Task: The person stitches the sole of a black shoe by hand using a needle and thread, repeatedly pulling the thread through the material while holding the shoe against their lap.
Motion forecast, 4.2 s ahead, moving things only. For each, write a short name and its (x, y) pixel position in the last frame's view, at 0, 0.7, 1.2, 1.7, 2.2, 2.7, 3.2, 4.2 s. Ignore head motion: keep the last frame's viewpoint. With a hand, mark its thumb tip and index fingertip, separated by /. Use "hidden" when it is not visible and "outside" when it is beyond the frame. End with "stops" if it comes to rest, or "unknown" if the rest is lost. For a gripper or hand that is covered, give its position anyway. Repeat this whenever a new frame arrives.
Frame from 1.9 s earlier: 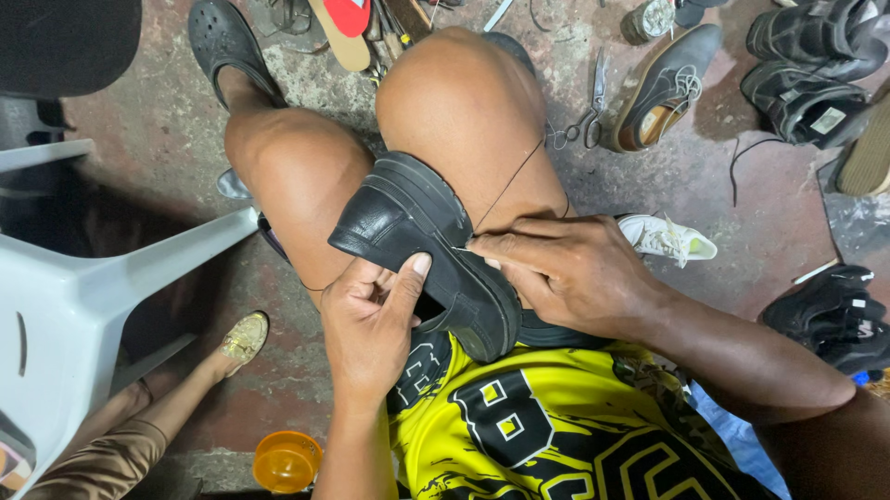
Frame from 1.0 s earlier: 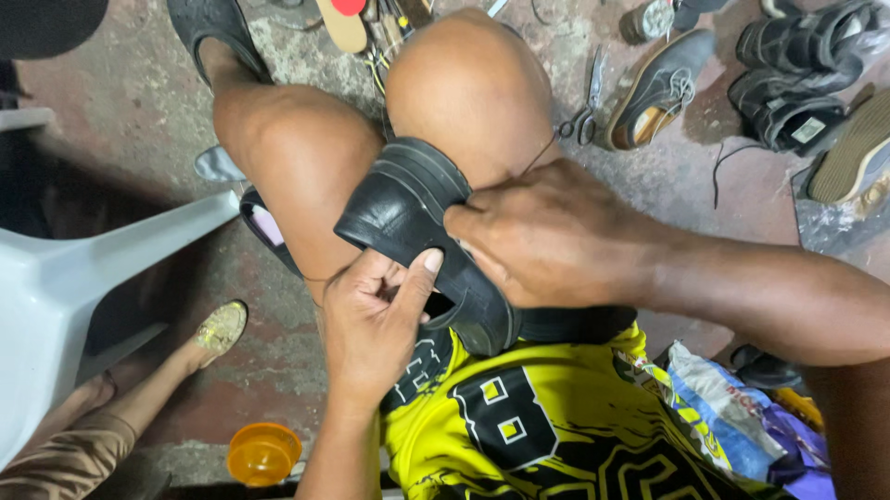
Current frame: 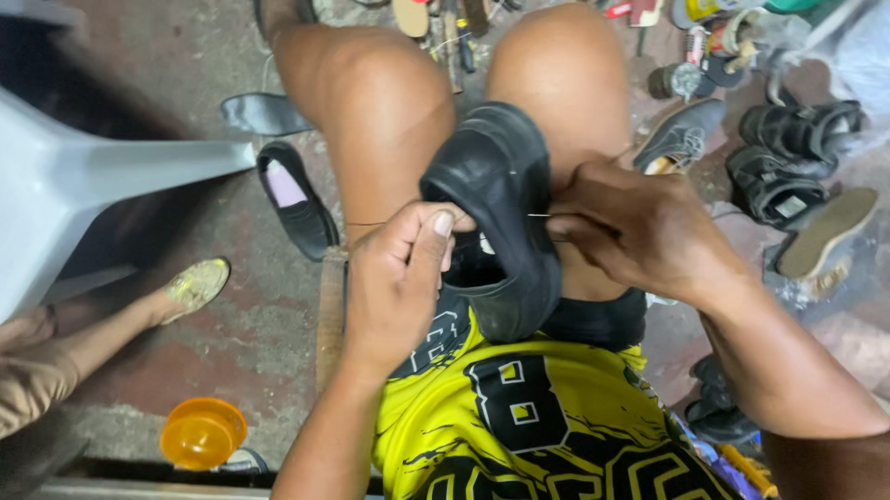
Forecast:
black leather shoe: (498, 215) (486, 203) (491, 208) (482, 211) (496, 208) (495, 181) (507, 208) (506, 200)
wooden-handled stitching awl: (553, 217) (552, 212) (552, 209) (575, 204) (599, 199) (588, 230) (543, 230) (544, 220)
black stitching thread: (364, 224) (621, 142) (617, 148) (620, 154) (601, 159) (618, 158) (641, 151) (615, 194)
left hand: (441, 221)/(450, 227) (475, 227)/(463, 227) (477, 226)/(478, 224) (480, 229)/(470, 227) (467, 223)/(467, 207) (575, 226)/(571, 202) (466, 236)/(472, 223) (528, 242)/(519, 227)
right hand: (555, 228)/(561, 216) (565, 240)/(564, 221) (519, 234)/(594, 219) (556, 241)/(560, 225) (581, 238)/(620, 206) (600, 235)/(616, 223) (550, 237)/(554, 230) (550, 223)/(556, 192)

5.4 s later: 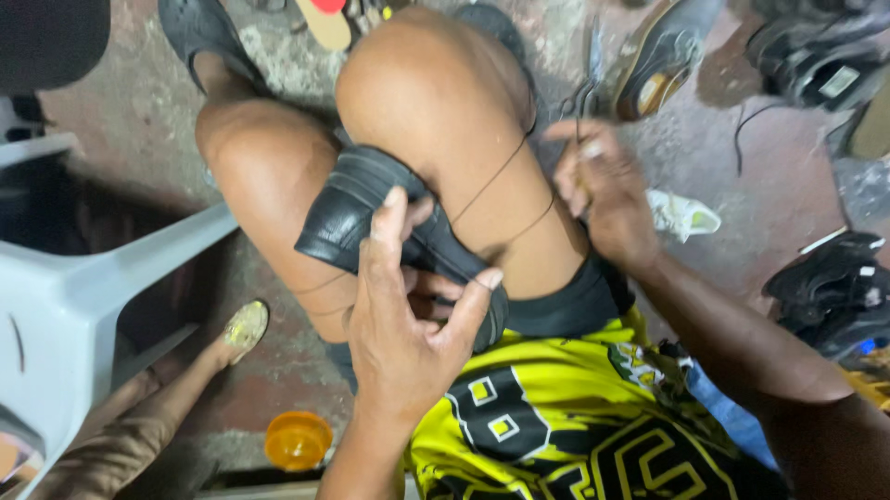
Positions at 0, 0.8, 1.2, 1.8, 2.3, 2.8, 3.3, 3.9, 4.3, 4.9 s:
black leather shoe: (389, 233) (391, 250) (388, 251) (402, 248) (388, 239) (398, 251) (408, 257) (409, 255) (414, 255) (407, 256)
wooden-handled stitching awl: (580, 160) (471, 253) (461, 243) (459, 239) (453, 228) (446, 240) (598, 197) (449, 251) stops
black stitching thread: (494, 176) (498, 168) (497, 165) (508, 159) (489, 158) (497, 178) (486, 191) stops
left hand: (492, 277)/(388, 192) (381, 281)/(361, 315) (262, 317)/(256, 341) (382, 272)/(373, 303) (400, 269)/(388, 245) (403, 302)/(400, 289) (216, 352)/(196, 345) (413, 275)/(405, 260) (419, 275)/(407, 257) (414, 270)/(405, 278)
right hand: (575, 160)/(552, 151) (437, 312)/(429, 223) (424, 297)/(421, 212) (467, 282)/(460, 220) (423, 252)/(428, 258) (408, 248)/(421, 253) (565, 185)/(543, 171) (493, 266)/(455, 240) (498, 292)/(462, 242) (459, 266)/(448, 246)

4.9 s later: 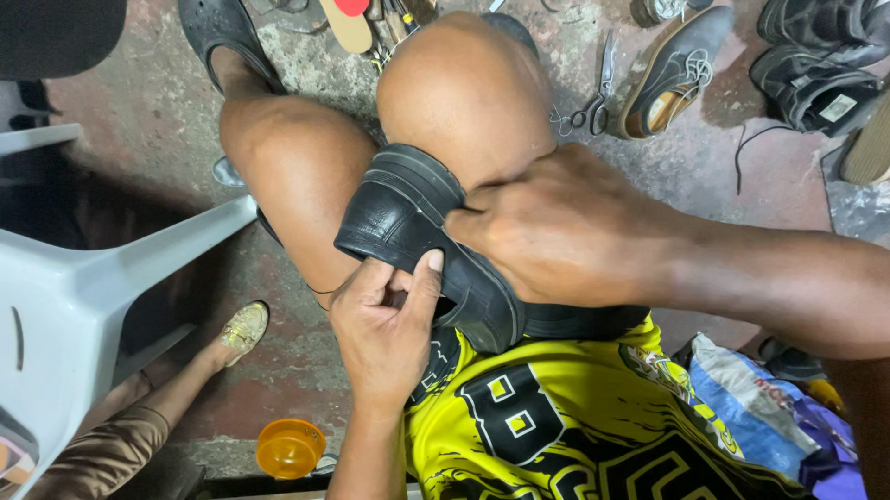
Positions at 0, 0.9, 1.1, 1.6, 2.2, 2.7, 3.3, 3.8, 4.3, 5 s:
black leather shoe: (424, 239) (434, 245) (438, 247) (429, 237) (433, 230) (415, 221) (430, 229) (406, 209) (433, 226) (416, 231)
wooden-handled stitching awl: (472, 233) (474, 232) (472, 235) (499, 210) (529, 181) (564, 210) (487, 248) (456, 267) (476, 256) (502, 242)
black stitching thread: (323, 290) (329, 281) (331, 281) (554, 153) (522, 234) (531, 209) (467, 251) (453, 272) (529, 160) (548, 166)
left hand: (434, 253)/(424, 261) (399, 263)/(415, 262) (422, 257)/(420, 258) (423, 255)/(420, 251) (414, 253)/(409, 248) (525, 236)/(504, 223) (441, 260)/(428, 243) (498, 266)/(441, 177) (517, 269)/(415, 174) (400, 272)/(382, 308)
right hand: (486, 252)/(476, 230) (493, 253)/(500, 229) (493, 256)/(495, 232) (513, 254)/(495, 227) (503, 220)/(575, 181) (535, 224)/(591, 202) (491, 264)/(496, 227) (479, 272)/(483, 254) (709, 81)/(708, 43) (452, 298)/(455, 186)

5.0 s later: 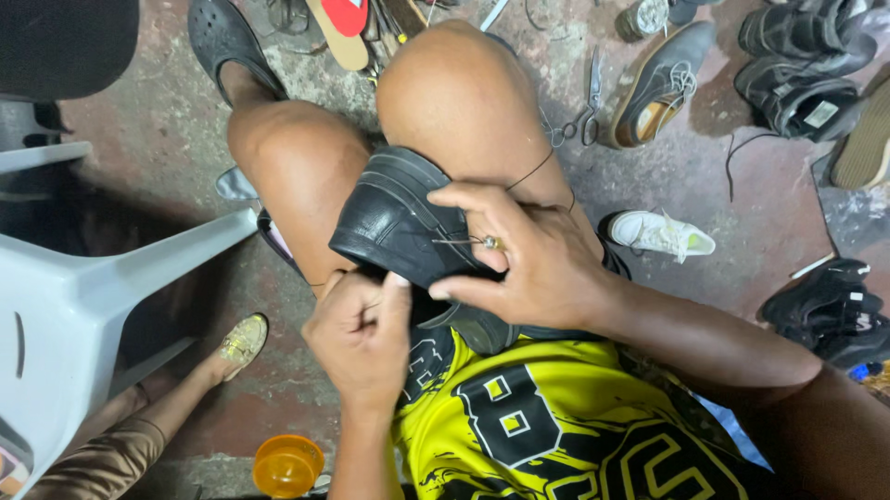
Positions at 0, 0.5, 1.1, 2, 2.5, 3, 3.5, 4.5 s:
black leather shoe: (410, 236) (410, 235) (430, 240) (432, 238) (435, 235) (430, 237) (432, 234) (442, 247)
wooden-handled stitching awl: (489, 242) (482, 230) (501, 237) (480, 197) (473, 231) (459, 229) (460, 223) (469, 227)
black stitching thread: (531, 169) (523, 161) (328, 238) (534, 134) (526, 150) (526, 150) (526, 150) (331, 266)
left hand: (394, 275)/(378, 310) (344, 291)/(342, 283) (400, 267)/(387, 292) (437, 273)/(403, 239) (427, 249)/(418, 238) (426, 248)/(415, 237) (437, 245)/(427, 250) (403, 281)/(396, 280)
right hand: (444, 298)/(443, 190) (446, 282)/(445, 156) (495, 252)/(513, 239) (462, 211)/(462, 215) (522, 238)/(491, 226) (510, 262)/(475, 222) (519, 257)/(479, 219) (481, 246)/(488, 227)

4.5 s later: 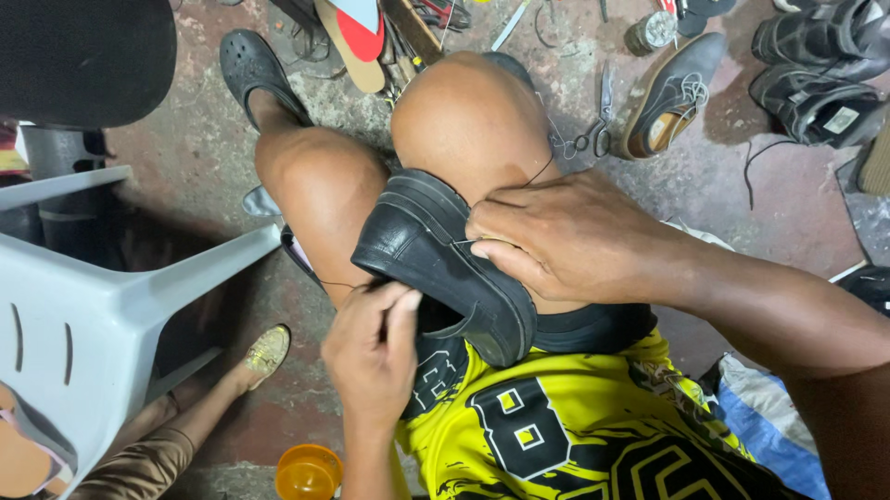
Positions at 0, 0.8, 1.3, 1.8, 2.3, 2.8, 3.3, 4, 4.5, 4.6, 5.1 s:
black leather shoe: (445, 261) (487, 270) (502, 254) (488, 249) (445, 216) (463, 211) (446, 225) (451, 225) (436, 218) (432, 220) (445, 223)
wooden-handled stitching awl: (470, 243) (555, 204) (555, 198) (555, 192) (570, 211) (558, 214) (506, 176) (565, 205) (501, 211) (497, 213) (519, 200)
black stitching thread: (338, 283) (351, 313) (381, 320) (372, 311) (542, 178) (533, 193) (512, 191) (531, 145) (533, 136) stops
left hand: (408, 294)/(401, 293) (451, 272)/(456, 251) (471, 268)/(479, 272) (462, 270)/(461, 269) (524, 246)/(499, 223) (466, 259)/(461, 211) (516, 263)/(427, 183) (401, 268)/(404, 251) (320, 282)/(321, 327) (289, 284)/(292, 313) (427, 244)/(418, 242)
right hand: (481, 261)/(488, 242) (545, 217)/(534, 208) (566, 204)/(555, 183) (535, 217)/(588, 180) (545, 220)/(584, 201) (538, 238)/(540, 226) (528, 178)/(531, 175) (545, 207)/(517, 164) (454, 260)/(459, 172) (451, 262)/(452, 174) (531, 261)/(506, 160)

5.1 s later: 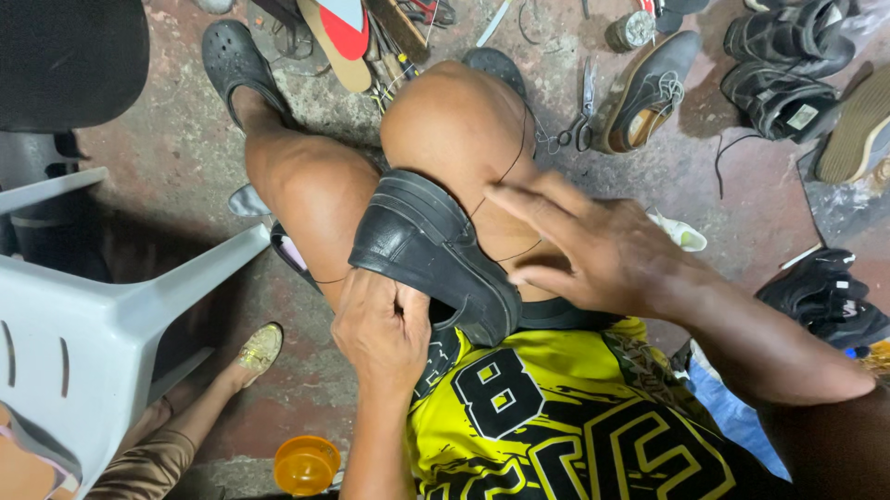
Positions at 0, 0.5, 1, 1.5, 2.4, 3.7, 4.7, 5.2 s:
black leather shoe: (431, 253) (431, 245) (430, 250) (450, 255) (434, 253) (432, 255) (425, 245) (426, 242)
wooden-handled stitching awl: (505, 231) (531, 220) (469, 234) (472, 150) (461, 240) (456, 243) (455, 232) hidden
black stitching thread: (512, 164) (330, 262) (509, 154) (523, 113) (491, 141) stops
left hand: (414, 271)/(405, 269) (408, 274)/(402, 255) (427, 279)/(419, 294) (422, 280)/(410, 282) (419, 263)/(409, 255) (416, 271)/(405, 260) (427, 263)/(416, 256) (433, 260)/(424, 255)
right hand: (519, 287)/(492, 188) (490, 236)/(500, 241) (429, 232)/(453, 238) (475, 177)/(469, 199) (501, 253)/(463, 232) (503, 259)/(465, 235) (516, 266)/(473, 223) (497, 252)/(455, 234)

